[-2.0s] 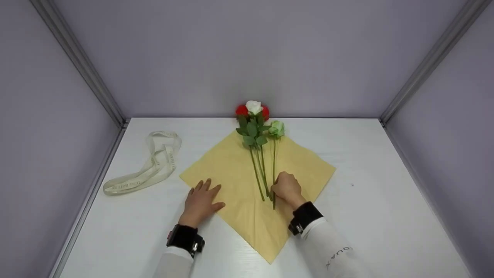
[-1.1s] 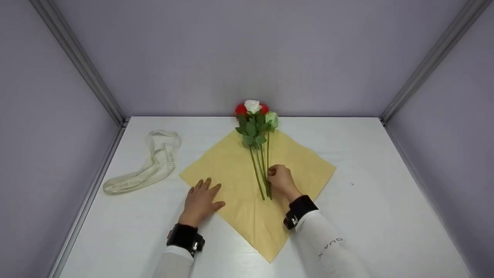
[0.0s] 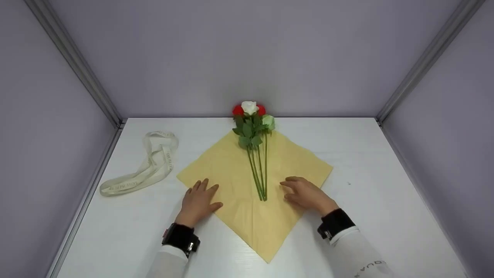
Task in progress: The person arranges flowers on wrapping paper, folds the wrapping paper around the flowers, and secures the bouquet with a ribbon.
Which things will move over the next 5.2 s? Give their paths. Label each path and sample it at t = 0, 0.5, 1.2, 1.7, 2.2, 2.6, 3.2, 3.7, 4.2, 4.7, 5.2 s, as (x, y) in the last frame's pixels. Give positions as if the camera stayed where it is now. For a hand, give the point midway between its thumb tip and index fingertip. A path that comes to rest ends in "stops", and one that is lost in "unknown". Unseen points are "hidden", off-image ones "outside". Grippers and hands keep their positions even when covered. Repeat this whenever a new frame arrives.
yellow and green wrapping paper: (256, 183) (256, 183) (256, 183) (256, 183) (257, 183) (257, 178) (257, 171) stops
left hand: (221, 193) (218, 197) (222, 209) (222, 208) (224, 205) (224, 200) (224, 199) (222, 194) (220, 192) (222, 185) (243, 208)
right hand: (283, 188) (297, 204) (297, 211) (297, 209) (298, 211) (299, 205) (299, 193) (299, 188) (299, 187) (298, 187) (297, 183)

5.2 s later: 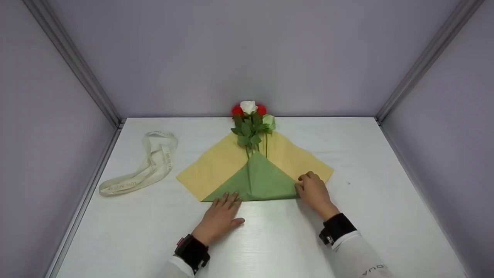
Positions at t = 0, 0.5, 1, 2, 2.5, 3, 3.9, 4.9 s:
right hand: (296, 183) (280, 197) (286, 200) (289, 198) (287, 197) (265, 212) (294, 211) (280, 208)

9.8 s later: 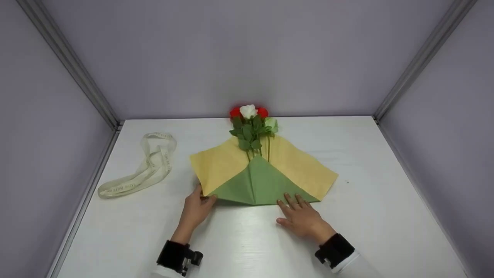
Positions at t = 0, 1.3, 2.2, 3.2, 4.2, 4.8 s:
pale green rose: (269, 139) (269, 139) (269, 139) (269, 139) (271, 129) (270, 132)
yellow and green wrapping paper: (261, 172) (274, 170) (276, 171) (276, 170) (276, 170) (276, 175)
left hand: (215, 187) (262, 190) (262, 202) (268, 206) (271, 211) (270, 217)
right hand: (278, 208) (301, 201) (302, 202) (301, 201) (283, 196) (283, 206)

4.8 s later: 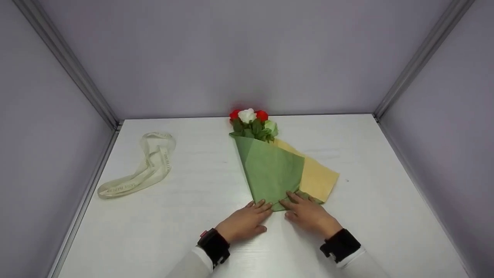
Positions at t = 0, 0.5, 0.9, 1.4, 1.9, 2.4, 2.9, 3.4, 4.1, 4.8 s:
left hand: (270, 217) (265, 222) (252, 200) (252, 198) (261, 230) (261, 230) (254, 211) (247, 189) (244, 171) (244, 171)
right hand: (283, 205) (285, 214) (285, 213) (285, 213) (284, 213) (273, 195) stops

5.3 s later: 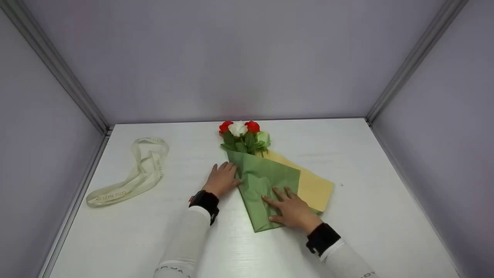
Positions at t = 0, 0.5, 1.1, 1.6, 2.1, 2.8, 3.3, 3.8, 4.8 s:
left hand: (240, 173) (238, 169) (241, 181) (249, 197) (252, 203) (261, 238) (260, 229) (260, 230) (266, 225)
right hand: (267, 206) (267, 206) (267, 206) (267, 206) (266, 204) (266, 204) (266, 199) (273, 217) (285, 211)

